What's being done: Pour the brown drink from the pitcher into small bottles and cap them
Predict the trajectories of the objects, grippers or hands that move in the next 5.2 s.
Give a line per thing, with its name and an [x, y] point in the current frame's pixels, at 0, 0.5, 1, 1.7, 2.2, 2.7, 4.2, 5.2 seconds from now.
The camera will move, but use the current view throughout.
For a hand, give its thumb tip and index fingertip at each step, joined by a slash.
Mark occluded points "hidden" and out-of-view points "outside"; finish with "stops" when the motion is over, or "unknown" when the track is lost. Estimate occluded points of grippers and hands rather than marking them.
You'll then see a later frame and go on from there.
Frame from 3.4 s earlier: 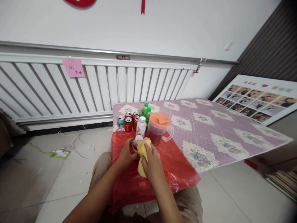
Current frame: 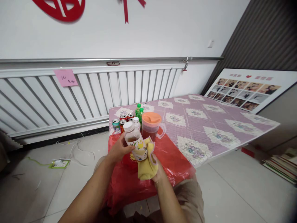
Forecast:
small bottle with yellow label: [135, 141] [132, 142] [127, 143] [138, 147] [157, 159] [187, 137] [167, 121] [165, 117]
yellow cloth: [147, 165] [157, 170] [167, 175] [160, 165] [166, 166] stops
left hand: [136, 147]/[135, 133] [133, 147]/[129, 133] [130, 146]/[124, 135] [140, 152]/[135, 140] [157, 172]/[155, 148] [118, 146]/[116, 145] unknown

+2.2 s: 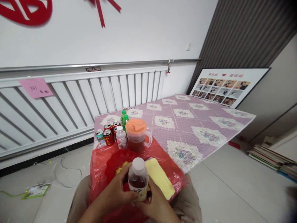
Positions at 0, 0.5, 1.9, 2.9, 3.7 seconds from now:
small bottle with yellow label: [138, 181] [174, 144] [154, 125] [148, 123] [148, 123]
left hand: [139, 197]/[138, 163] [99, 163]/[99, 161] unknown
right hand: [136, 200]/[135, 174] [167, 150]/[172, 147] [149, 130]/[154, 126] [144, 165]/[145, 157] [117, 196]/[113, 198]

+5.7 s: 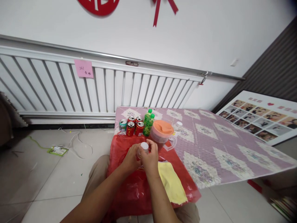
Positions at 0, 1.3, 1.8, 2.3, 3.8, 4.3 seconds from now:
white bottle cap: [144, 146] [145, 146] [145, 146] [145, 145] [155, 171] [144, 179]
left hand: [143, 159]/[144, 148] [142, 159]/[144, 145] [143, 159]/[144, 145] [143, 159]/[144, 145] [145, 160]/[144, 141] [139, 179]/[140, 165]
right hand: [141, 146]/[146, 140] [142, 146]/[147, 139] [142, 147]/[149, 136] [142, 148]/[150, 136] [158, 166]/[154, 168] [145, 170]/[143, 179]

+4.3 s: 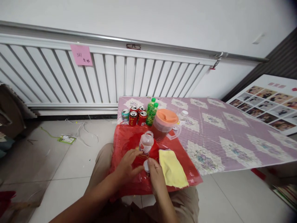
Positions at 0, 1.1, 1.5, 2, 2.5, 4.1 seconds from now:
white bottle cap: [147, 165] [122, 142] [125, 140] stops
left hand: [142, 166]/[143, 153] [123, 143]/[123, 139] [122, 143]/[122, 136] [143, 150]/[137, 132] [150, 147]/[147, 132] [149, 148]/[145, 134]
right hand: [148, 157]/[146, 166] [132, 167]/[130, 168] [132, 168]/[130, 169] [137, 168]/[135, 169] [137, 172]/[135, 172] [182, 125]/[177, 130]

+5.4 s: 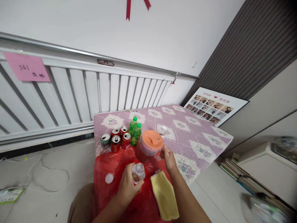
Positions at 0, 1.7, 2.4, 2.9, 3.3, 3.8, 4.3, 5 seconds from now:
pitcher with orange lid: [149, 147] hidden [170, 181] [167, 182] [165, 183] stops

